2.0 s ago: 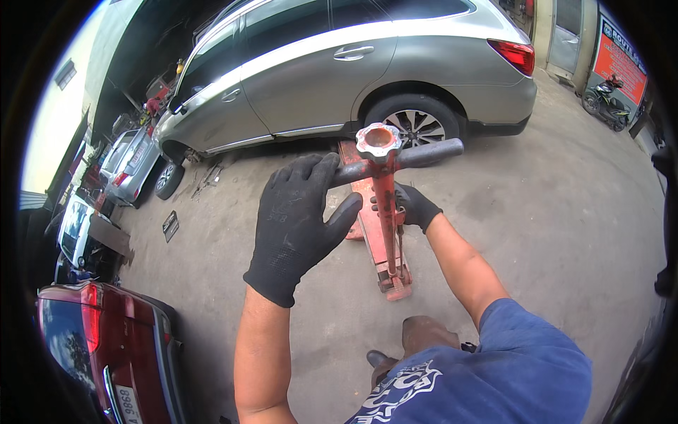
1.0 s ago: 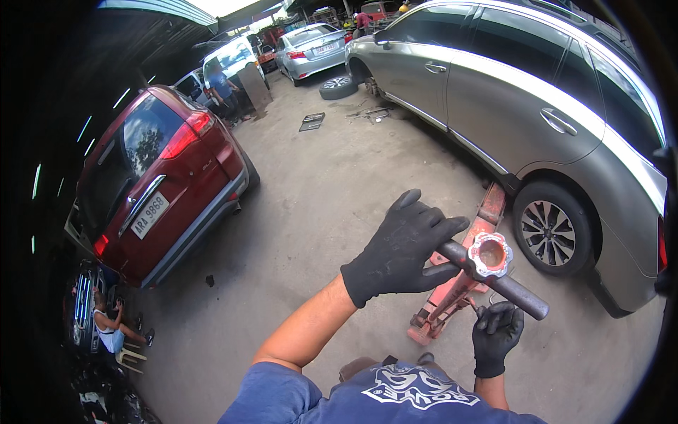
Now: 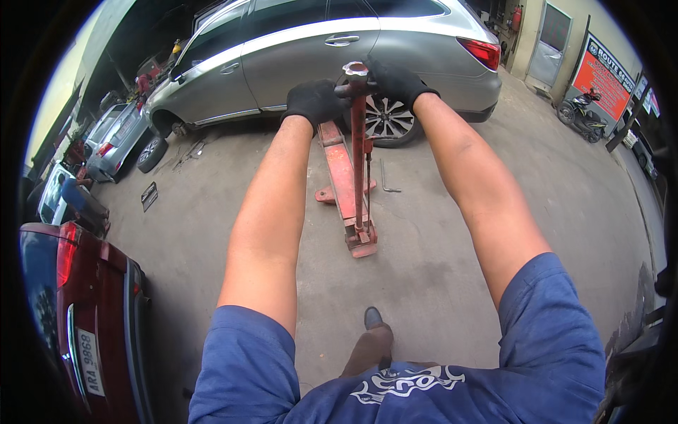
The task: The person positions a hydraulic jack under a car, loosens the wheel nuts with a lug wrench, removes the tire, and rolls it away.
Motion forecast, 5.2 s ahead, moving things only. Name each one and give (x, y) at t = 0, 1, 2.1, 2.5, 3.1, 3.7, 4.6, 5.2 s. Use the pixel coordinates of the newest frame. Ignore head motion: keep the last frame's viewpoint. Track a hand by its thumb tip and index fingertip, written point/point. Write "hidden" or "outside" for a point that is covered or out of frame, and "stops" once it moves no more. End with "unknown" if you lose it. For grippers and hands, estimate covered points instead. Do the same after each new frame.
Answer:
red hydraulic floor jack: (353, 201) (387, 275) (362, 246) (377, 261) (378, 270) (393, 260) (368, 241) (382, 228)
left hand: (351, 106)/(336, 96) (402, 382)/(386, 377) (414, 416)/(413, 413) (373, 236)/(356, 228) (406, 396)/(394, 389) (386, 315)/(366, 306) (413, 416)/(408, 413) (360, 120)/(349, 106)
right hand: (364, 71)/(363, 70) outside outside outside outside outside outside outside

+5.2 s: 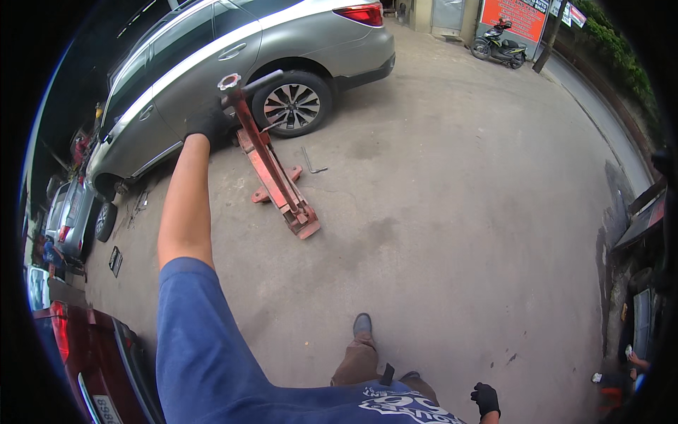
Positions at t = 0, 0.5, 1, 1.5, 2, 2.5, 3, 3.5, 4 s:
red hydraulic floor jack: (281, 189) (307, 221) (302, 208) (292, 196) (301, 216) (283, 189) (307, 222) (301, 211) (288, 196)
left hand: (231, 110)/(222, 103) (389, 351)/(378, 345) (361, 331)/(349, 334) (247, 127)/(235, 128) (411, 368)/(405, 366) (234, 119)/(225, 108) (390, 346)/(380, 342) (349, 317)/(337, 318) (248, 132)/(236, 131)
right hand: (477, 389)/(474, 389) outside (492, 392)/(489, 395) (482, 404)/(480, 403) (489, 414)/(487, 414) (479, 390)/(475, 393) (486, 414)/(483, 417) (488, 401)/(484, 403) (483, 405)/(480, 404)

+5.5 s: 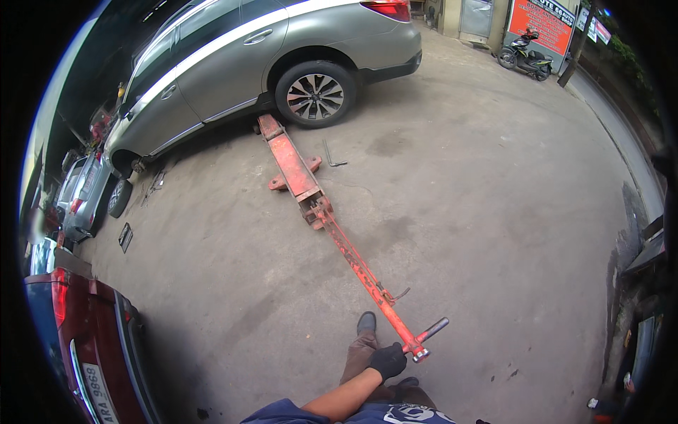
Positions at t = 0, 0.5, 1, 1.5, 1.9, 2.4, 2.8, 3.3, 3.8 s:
red hydraulic floor jack: (314, 206) (301, 190) (306, 192) (301, 207) (278, 194) (303, 215) (308, 208) (297, 181) (311, 208)
left hand: (403, 357)/(397, 354) (316, 249)/(302, 252) (276, 165)/(266, 160) (412, 367)/(404, 369) (292, 125)/(284, 122) (390, 328)/(381, 324) (403, 364)/(389, 365) (254, 92)/(246, 87) (408, 365)/(400, 363)
right hand: outside (475, 393)/(478, 385) (478, 421)/outside (512, 394)/(513, 391) (510, 386)/(506, 394) outside outside (476, 406)/(478, 403) outside

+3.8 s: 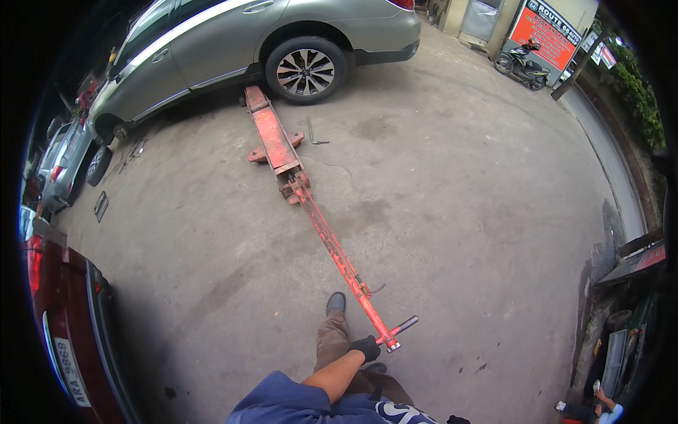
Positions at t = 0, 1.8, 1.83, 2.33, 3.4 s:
red hydraulic floor jack: (290, 178) (294, 134) (292, 135) (289, 141) (281, 155)
left hand: (378, 348)/(370, 345) (229, 30)/(223, 15) (226, 28)/(213, 20) (208, 33)/(191, 32) (397, 102)/(398, 105)
right hand: (446, 421)/(447, 420) (488, 174)/(487, 185) (485, 175)/(484, 185) (460, 126)/(461, 136) (314, 44)/(317, 42)

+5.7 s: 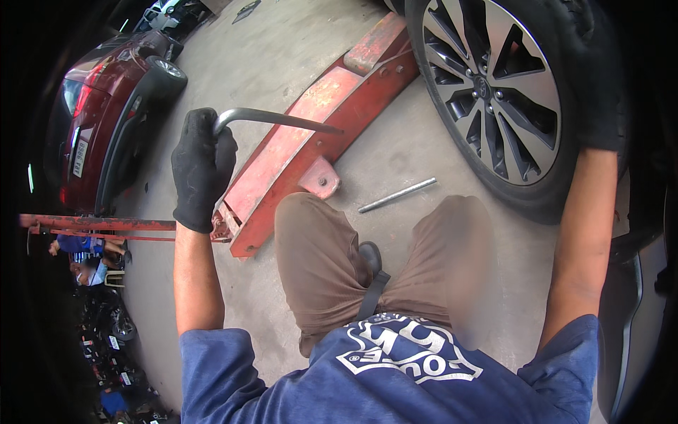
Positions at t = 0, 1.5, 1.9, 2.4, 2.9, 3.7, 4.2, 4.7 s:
L-shaped lug wrench: (265, 118) (437, 95) (467, 135) (451, 125) (434, 87) (478, 157) (463, 147) (458, 140)
left hand: (225, 133)/(219, 124) (475, 121)/(491, 103) (479, 157)/(475, 145) (448, 102)/(451, 107) (420, 71)/(431, 65) (474, 164)/(487, 159) (461, 167)/(467, 157) (452, 154)/(460, 149)

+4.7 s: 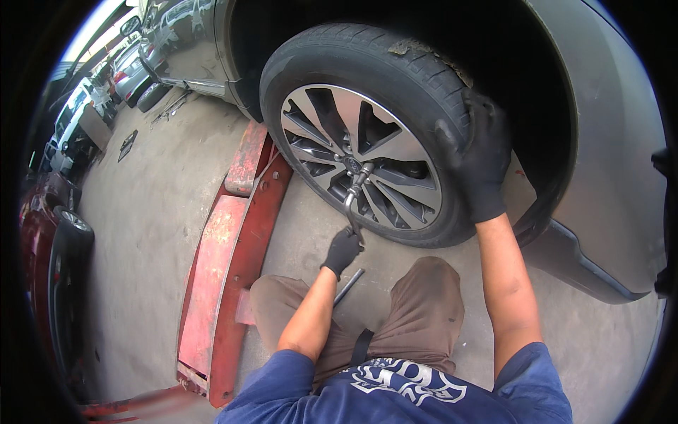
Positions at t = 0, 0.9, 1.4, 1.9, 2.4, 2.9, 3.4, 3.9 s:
L-shaped lug wrench: (352, 217) (304, 167) (384, 224) (367, 204) (329, 267) (288, 291) (280, 293) (270, 311)
left hand: (353, 235)/(358, 225) (357, 184)/(351, 159) (353, 179)/(362, 181) (350, 177)/(358, 177) (307, 224)/(320, 227) (262, 248)/(274, 248) (249, 250)/(261, 251) (233, 272)/(245, 274)
right hand: (444, 125)/(468, 95) (442, 125)/(467, 95) (442, 126)/(469, 94) (393, 220)/(392, 196) (382, 183)/(367, 189) (382, 167)/(370, 166) (385, 165)/(371, 161) (386, 164)/(372, 159)

